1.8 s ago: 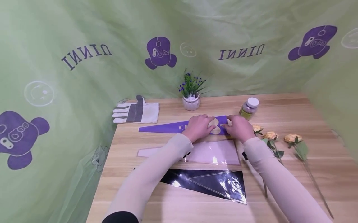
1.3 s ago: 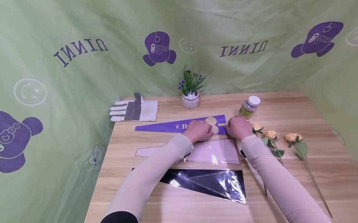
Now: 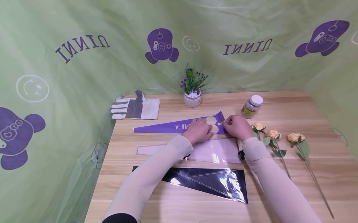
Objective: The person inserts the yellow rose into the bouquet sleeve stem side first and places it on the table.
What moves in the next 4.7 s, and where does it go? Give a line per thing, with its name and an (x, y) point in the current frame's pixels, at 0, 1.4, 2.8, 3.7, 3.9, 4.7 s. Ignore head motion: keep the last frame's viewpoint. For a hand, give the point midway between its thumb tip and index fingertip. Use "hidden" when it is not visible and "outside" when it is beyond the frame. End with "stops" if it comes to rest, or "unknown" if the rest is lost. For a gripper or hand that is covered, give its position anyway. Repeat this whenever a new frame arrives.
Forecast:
yellow rose: (259, 133) (259, 133) (264, 131) (281, 105) (278, 106) (269, 108)
left hand: (211, 133) (219, 124) (220, 123) stops
right hand: (227, 125) (233, 121) (257, 130) (272, 108) (271, 109) (260, 109)

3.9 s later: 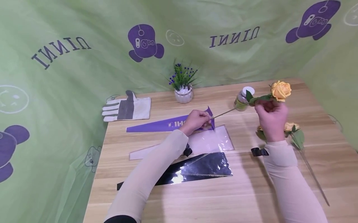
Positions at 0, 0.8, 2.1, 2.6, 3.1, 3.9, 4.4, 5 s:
yellow rose: (255, 103) (245, 104) (240, 109) (234, 111) (227, 113) (224, 116) (222, 115) (221, 117)
right hand: (260, 101) (250, 102) (244, 104) (242, 107) (235, 110) (230, 114) (228, 116) (236, 107)

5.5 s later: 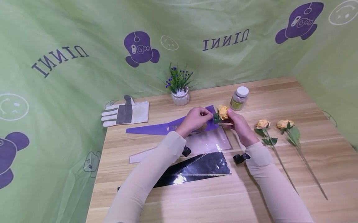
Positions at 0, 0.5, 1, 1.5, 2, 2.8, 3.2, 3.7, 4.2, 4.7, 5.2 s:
purple bouquet sleeve: (172, 127) (173, 126) (172, 125) (172, 123) (176, 122) (174, 123) (174, 121) (176, 122) (180, 122) stops
pale pink bouquet sleeve: (191, 144) (191, 144) (191, 144) (191, 144) (191, 144) (191, 144) (191, 144) (191, 144) (177, 145) (180, 152) (180, 153)
yellow rose: (216, 117) (216, 117) (215, 117) (214, 117) hidden hidden (194, 116) stops
left hand: (213, 117) (214, 116) (213, 115) (213, 114) (215, 115) (213, 111) (194, 127) (193, 130) (200, 145) unknown
right hand: (226, 112) (225, 114) (221, 116) (218, 118) (219, 115) (216, 116) (216, 110) (220, 114) (224, 129) (226, 157) (227, 153)

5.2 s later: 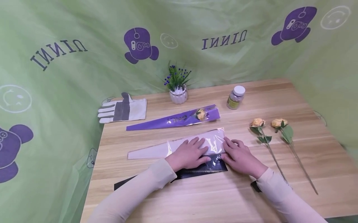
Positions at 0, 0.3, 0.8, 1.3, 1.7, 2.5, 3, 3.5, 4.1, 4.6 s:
left hand: (210, 155) (210, 154) (210, 154) (209, 153) (209, 153) (211, 152) (214, 140) (217, 140) (216, 141) (216, 138)
right hand: (223, 150) (223, 146) (225, 135) (227, 136) (225, 138) (226, 136) (222, 140) (219, 143) (226, 138) (267, 132)

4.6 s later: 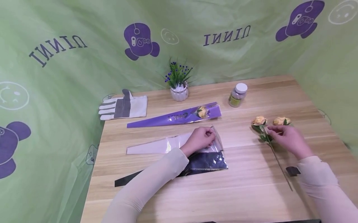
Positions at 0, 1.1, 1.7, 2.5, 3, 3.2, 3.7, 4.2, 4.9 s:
yellow rose: (268, 139) (256, 115) (259, 114) (254, 116) (251, 116) (252, 117) (243, 122) (235, 125) (230, 127)
right hand: (269, 131) (266, 109) (270, 108) (262, 110) (261, 113) (260, 113) (252, 119) (244, 121) (238, 125)

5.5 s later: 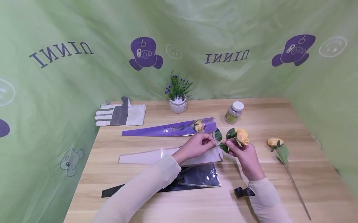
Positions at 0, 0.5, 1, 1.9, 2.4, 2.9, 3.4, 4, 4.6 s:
yellow rose: (223, 143) (220, 144) (219, 145) (218, 145) (216, 146) (216, 146) (213, 150) (187, 148) (190, 150)
left hand: (215, 144) (216, 144) (214, 144) (218, 145) (218, 145) (218, 145) (219, 144) (217, 143) (209, 135)
right hand: (229, 142) (224, 144) (231, 142) (233, 149) (228, 146) (226, 144) (223, 145) (214, 151) (218, 154)

